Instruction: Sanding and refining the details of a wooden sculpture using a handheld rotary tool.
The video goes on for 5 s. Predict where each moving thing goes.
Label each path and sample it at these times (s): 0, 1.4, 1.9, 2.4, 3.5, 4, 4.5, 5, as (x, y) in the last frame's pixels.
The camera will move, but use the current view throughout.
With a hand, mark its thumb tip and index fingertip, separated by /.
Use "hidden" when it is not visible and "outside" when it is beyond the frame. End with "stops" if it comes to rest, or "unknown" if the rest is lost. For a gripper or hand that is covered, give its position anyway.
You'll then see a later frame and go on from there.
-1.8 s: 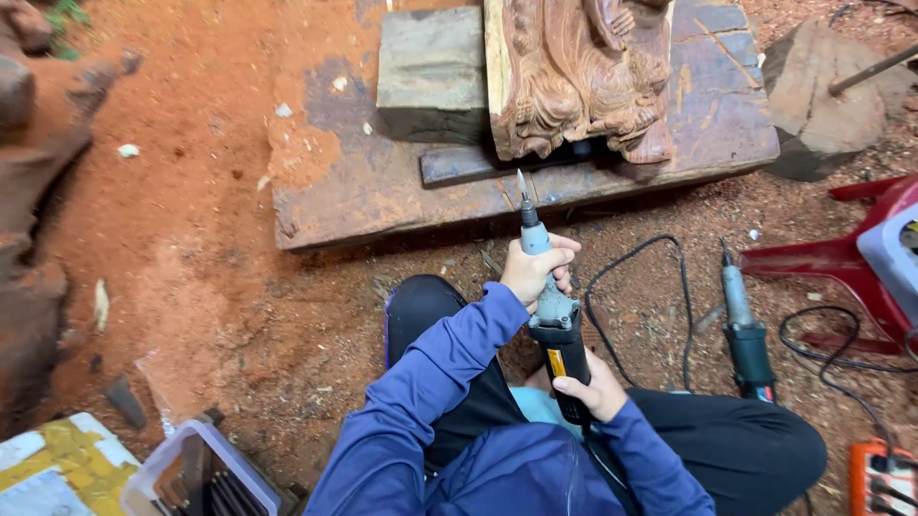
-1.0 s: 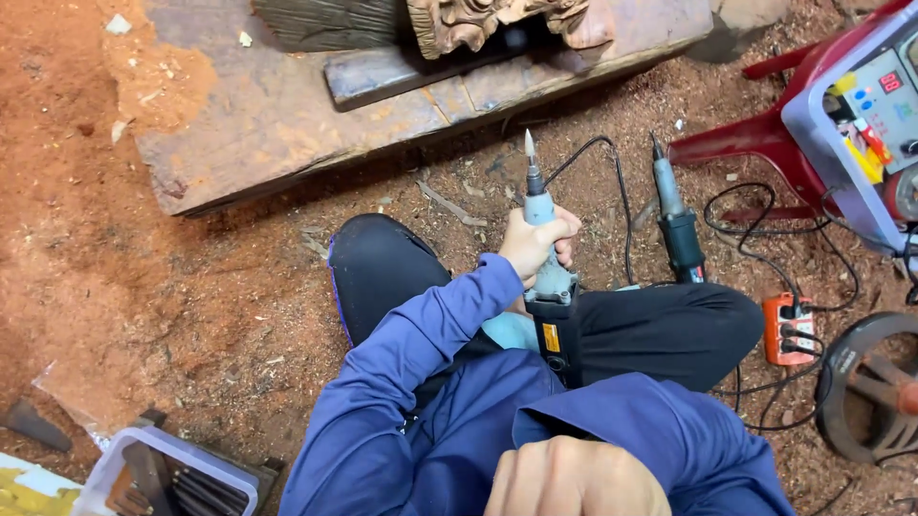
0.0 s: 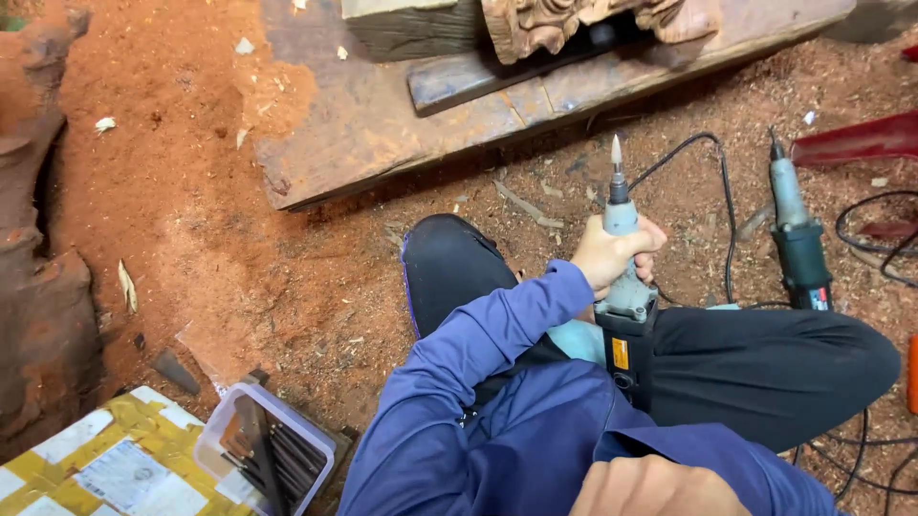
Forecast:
grey and black rotary tool with yellow label: (627, 301) (599, 168) (599, 170) (599, 172) (563, 208) (562, 212) stops
left hand: (659, 243)/(661, 239) (582, 80)/(577, 50) (580, 85)/(575, 47) (578, 91)/(574, 46) (561, 108)/(543, 55) (559, 116)/(542, 58) (559, 121)/(544, 57) (558, 125)/(543, 56)
right hand: (626, 456)/(614, 481) (625, 261)/(638, 179) (628, 264)/(641, 183) (628, 265)/(641, 185) (568, 327)/(586, 263) (572, 326)/(592, 257) stops

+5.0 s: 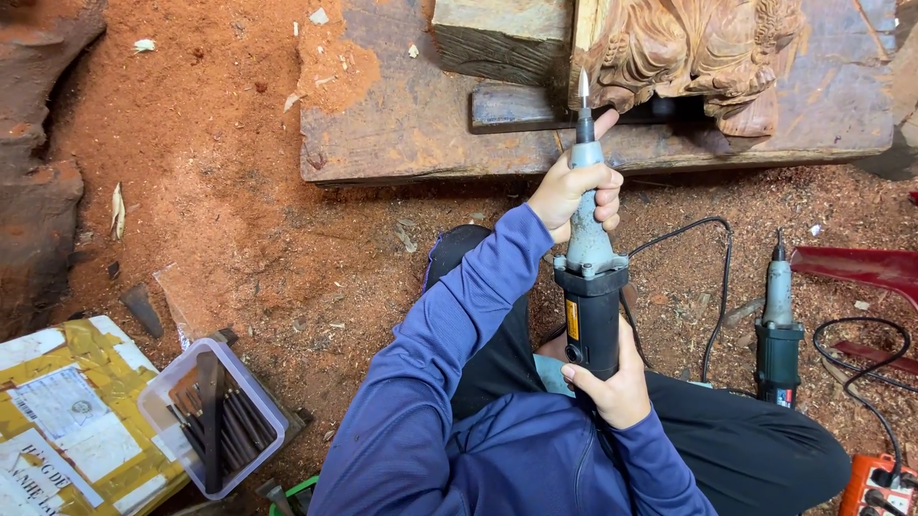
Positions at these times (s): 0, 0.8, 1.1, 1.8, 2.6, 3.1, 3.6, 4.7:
left hand: (618, 180)/(617, 111) (612, 182)/(618, 116) (611, 184)/(614, 112) (609, 187)/(612, 113) (626, 171)/(621, 124) (617, 169)/(616, 121) (610, 177)/(618, 145) (604, 185)/(618, 163)
right hand: (567, 366)/(608, 303) (563, 362)/(600, 301) (562, 363)/(599, 304) (560, 360)/(596, 302) (565, 351)/(605, 291) (558, 341)/(592, 286) (561, 340)/(587, 287) (560, 339)/(581, 288)

